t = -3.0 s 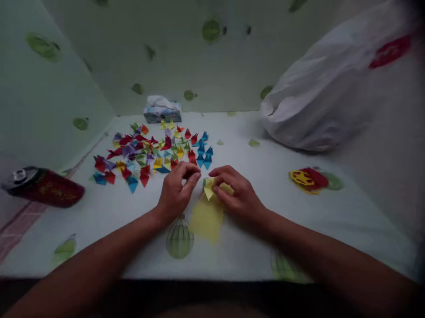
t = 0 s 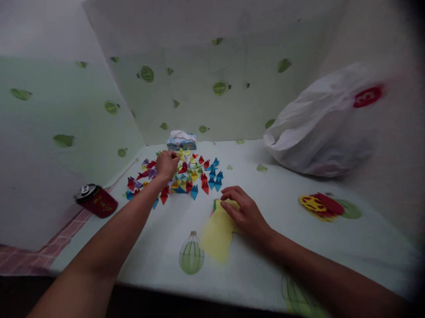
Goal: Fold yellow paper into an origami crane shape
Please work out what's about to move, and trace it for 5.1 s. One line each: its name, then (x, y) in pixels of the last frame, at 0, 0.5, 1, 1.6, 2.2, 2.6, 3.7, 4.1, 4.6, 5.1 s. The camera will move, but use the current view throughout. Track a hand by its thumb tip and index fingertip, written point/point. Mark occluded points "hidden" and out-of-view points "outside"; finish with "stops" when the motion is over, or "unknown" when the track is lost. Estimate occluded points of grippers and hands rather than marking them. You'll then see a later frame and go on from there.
yellow origami paper sheet: (216, 237) (216, 237) (216, 237) (217, 236) (216, 212) (213, 207) (212, 211) (211, 213) (214, 219) (213, 208)
left hand: (177, 159)/(179, 159) (178, 158)/(174, 155) (190, 158)/(190, 156) (213, 237)/(215, 222) (211, 208)/(206, 208) (211, 209)/(207, 208) (206, 204)/(207, 204) (211, 206)/(207, 214) (214, 214)/(213, 217) (211, 207)/(209, 214)
right hand: (224, 202)/(223, 204) (227, 196)/(226, 196) (233, 195)/(235, 195) (223, 241)/(225, 220) (218, 208)/(225, 213) (217, 208)/(220, 206) (228, 213)/(222, 219) (226, 214)/(221, 223) (216, 211)/(221, 223) (217, 206)/(220, 214)

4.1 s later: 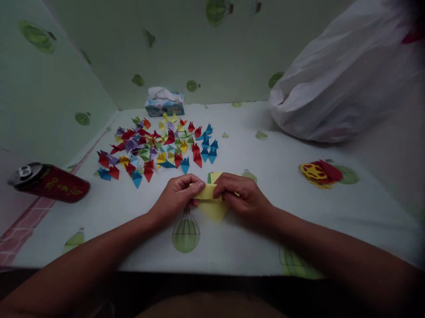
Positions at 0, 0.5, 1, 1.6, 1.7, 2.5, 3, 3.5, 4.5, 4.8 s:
left hand: (206, 182)/(202, 191) (210, 191)/(209, 194) (206, 183)/(204, 191) (205, 184)/(207, 191) (204, 185)/(209, 190) (206, 185)/(205, 194) (208, 190)/(203, 198) (205, 186)/(196, 195) (208, 186)/(199, 195) (210, 190)/(205, 194)
right hand: (224, 191)/(219, 202) (212, 188)/(218, 200) (214, 182)/(217, 191) (213, 184)/(221, 200) (213, 184)/(220, 200) (213, 187)/(221, 201) (214, 181)/(220, 198) (211, 186)/(222, 197) (212, 185)/(215, 191) (211, 191)/(215, 193)

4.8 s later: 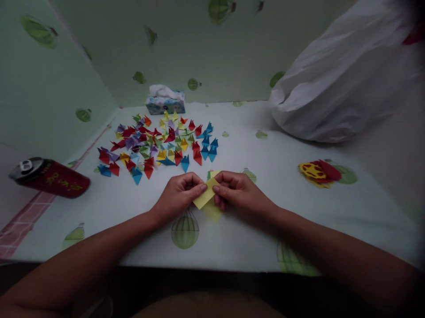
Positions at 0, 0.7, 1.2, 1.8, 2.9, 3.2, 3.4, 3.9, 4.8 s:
yellow origami paper sheet: (206, 193) (203, 194) (204, 196) (202, 196) (206, 197) (204, 201) (206, 194) (208, 183) (211, 193)
left hand: (210, 187)/(204, 191) (205, 186)/(202, 182) (208, 189)/(205, 184) (204, 188)/(205, 187) (210, 188)/(207, 183) (210, 186)/(206, 195) (204, 180)/(209, 182) (200, 175)/(207, 185) (210, 191)/(208, 197)
right hand: (210, 188)/(215, 190) (217, 187)/(213, 184) (214, 189)/(214, 185) (218, 190)/(213, 190) (212, 189)/(222, 202) (211, 189)/(224, 202) (213, 183)/(225, 195) (216, 176)/(223, 190) (212, 187)/(215, 189)

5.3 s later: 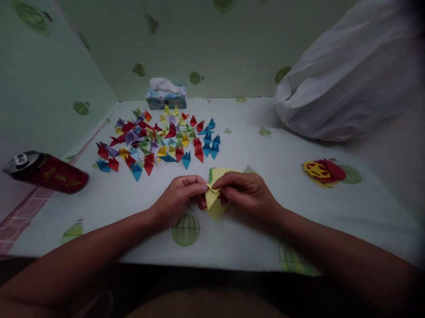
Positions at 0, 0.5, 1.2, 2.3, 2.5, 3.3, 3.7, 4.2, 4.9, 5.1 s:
left hand: (212, 187)/(211, 193) (210, 181)/(206, 193) (212, 183)/(210, 186) (211, 188)/(207, 185) (210, 187)/(207, 185) (210, 184)/(207, 181) (214, 188)/(209, 183) (215, 190)/(213, 182) (218, 190)/(211, 200) (217, 188)/(210, 199)
right hand: (222, 189)/(213, 192) (219, 186)/(215, 185) (218, 188)/(218, 190) (218, 188)/(219, 186) (220, 188)/(220, 187) (220, 184)/(213, 183) (210, 187)/(220, 199) (212, 185)/(228, 206) (211, 186)/(227, 204) (210, 186)/(221, 199)

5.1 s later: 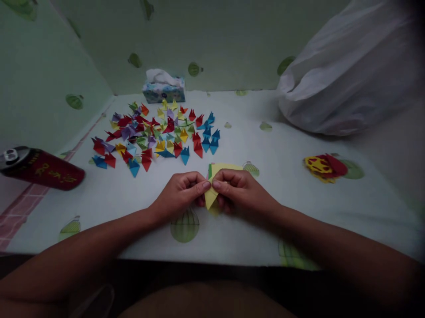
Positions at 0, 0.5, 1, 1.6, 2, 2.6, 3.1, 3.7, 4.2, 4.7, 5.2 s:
yellow origami paper sheet: (211, 194) (209, 183) stops
left hand: (216, 184)/(209, 195) (207, 174)/(202, 187) (208, 174)/(203, 186) (209, 174)/(205, 185) (210, 176)/(206, 185) (209, 175)/(205, 185) (210, 176)/(206, 185) (211, 176)/(206, 186) (210, 175)/(205, 184) (216, 187)/(207, 180) (217, 192)/(208, 183)
right hand: (209, 182)/(220, 195) (215, 173)/(219, 187) (209, 185)/(215, 190) (207, 188)/(216, 193) (209, 189)/(216, 193) (209, 188)/(215, 192) (209, 194)/(216, 193) (208, 193)/(217, 193) (210, 194)/(217, 195) (211, 193)/(217, 195) (213, 188)/(219, 194)

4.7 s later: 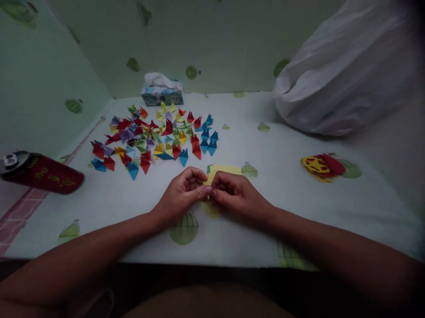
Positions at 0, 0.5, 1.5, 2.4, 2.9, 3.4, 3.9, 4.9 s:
left hand: (215, 188)/(205, 181) (215, 194)/(207, 184) (212, 191)/(206, 186) (212, 190)/(208, 186) (210, 182)/(206, 177) (208, 178)/(204, 183) stops

